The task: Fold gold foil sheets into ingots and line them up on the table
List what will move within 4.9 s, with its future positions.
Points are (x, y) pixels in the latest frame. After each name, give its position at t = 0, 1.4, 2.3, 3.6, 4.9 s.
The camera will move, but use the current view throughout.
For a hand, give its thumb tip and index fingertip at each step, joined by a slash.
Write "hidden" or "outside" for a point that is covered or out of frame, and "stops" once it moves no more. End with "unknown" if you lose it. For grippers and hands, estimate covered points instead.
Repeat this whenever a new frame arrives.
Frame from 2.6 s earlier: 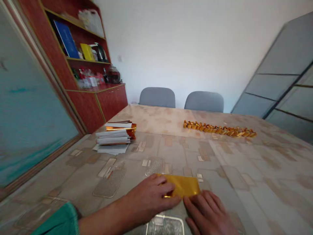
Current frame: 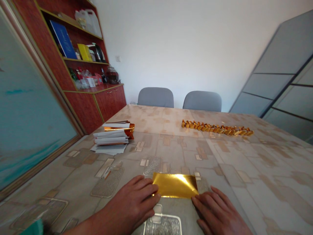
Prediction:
gold foil sheet: (175, 185) (174, 178) (174, 191) stops
left hand: (157, 209)/(162, 200) (169, 191)/(168, 190) (171, 217)/(175, 206) unknown
right hand: (199, 214)/(191, 202) (187, 192)/(186, 195) (201, 211)/(189, 214) (191, 203)/(192, 205) (193, 193)/(193, 199)

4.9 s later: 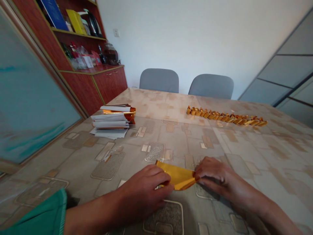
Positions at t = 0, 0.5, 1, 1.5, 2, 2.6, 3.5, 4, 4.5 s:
gold foil sheet: (176, 176) (180, 174) (176, 174) (179, 172) (182, 172) (185, 174) (184, 174) (187, 177) (186, 176)
left hand: (165, 196)/(173, 191) (166, 181)/(167, 183) (160, 181)/(162, 179) (164, 176)/(163, 175) (167, 175)/(165, 174) (163, 172)/(161, 174) (169, 221)/(176, 187) (164, 215)/(175, 186) (152, 185)/(160, 172)
right hand: (197, 181)/(196, 186) (198, 180)/(192, 182) (176, 184)/(178, 193) (175, 179)/(180, 192) (176, 177)/(180, 189) (178, 176)/(177, 183) (179, 185)/(174, 178) (184, 209)/(177, 193) (181, 206)/(176, 191)

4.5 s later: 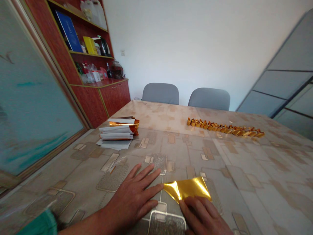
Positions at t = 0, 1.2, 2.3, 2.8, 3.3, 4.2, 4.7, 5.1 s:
gold foil sheet: (188, 189) (176, 188) (177, 190) (175, 191) (174, 184) (172, 189) stops
left hand: (155, 199)/(163, 184) (167, 225)/(178, 199) (174, 212)/(173, 210) (171, 204)/(169, 208) (169, 198)/(168, 205) (162, 202)/(159, 206) (159, 203)/(157, 202) (158, 197)/(156, 200)
right hand: (184, 221)/(179, 205) (182, 190)/(174, 182) (188, 197)/(182, 201) (185, 193)/(177, 188) (179, 210)/(168, 207) (173, 204)/(173, 210) (176, 196)/(177, 206) (175, 193)/(174, 202)

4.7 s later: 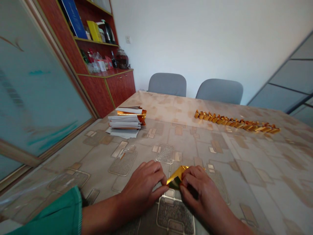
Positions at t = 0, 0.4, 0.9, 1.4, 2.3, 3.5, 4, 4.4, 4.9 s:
left hand: (166, 188)/(164, 187) (165, 183)/(164, 186) (161, 181)/(163, 185) (166, 181)/(175, 179) (172, 192)/(178, 188) unknown
right hand: (183, 184)/(184, 192) (182, 181)/(182, 189) (182, 182)/(181, 186) (181, 181)/(181, 184) (180, 191)/(181, 192) unknown

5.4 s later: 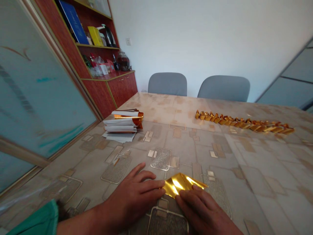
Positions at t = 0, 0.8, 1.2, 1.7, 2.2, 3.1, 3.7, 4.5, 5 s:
gold foil sheet: (180, 184) (181, 190) (183, 187) (180, 197) (183, 198) (183, 190) stops
left hand: (157, 196)/(167, 194) (171, 188)/(173, 180) (172, 183)/(174, 192) (173, 200)/(170, 206) (176, 203)/(177, 204) unknown
right hand: (183, 221)/(175, 201) (180, 180)/(182, 181) (194, 190)/(194, 198) (182, 213)/(178, 211) (193, 206)/(186, 212) (190, 188)/(189, 193) (187, 182)/(187, 190) (185, 184)/(186, 189) (190, 202)/(184, 185)

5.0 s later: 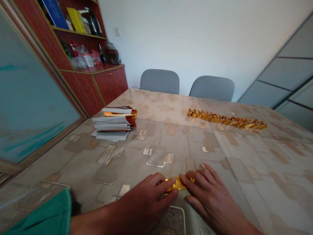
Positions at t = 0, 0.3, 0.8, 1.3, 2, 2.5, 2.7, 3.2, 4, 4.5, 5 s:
gold foil sheet: (177, 184) (180, 183) (179, 182) (178, 182) (174, 180) (178, 174) (172, 164) (172, 177) (171, 174) (174, 171) (173, 171)
left hand: (165, 207)/(179, 197) (165, 207)/(182, 196) (160, 223)/(179, 194) (176, 193)/(170, 192) (171, 183)/(170, 185) (169, 170)/(168, 177) (168, 161)/(165, 168) (179, 175)/(167, 179) (176, 169)/(168, 175) (178, 168)/(172, 168) (174, 169)/(170, 166)
right hand: (185, 195)/(179, 180) (193, 217)/(181, 188) (195, 216)/(182, 190) (184, 187)/(184, 192) (175, 178)/(177, 185) (198, 160)/(200, 168) (201, 156)/(193, 155) (178, 171)/(178, 172) (172, 180)/(177, 181) (175, 176)/(179, 169) (180, 180)/(171, 174)

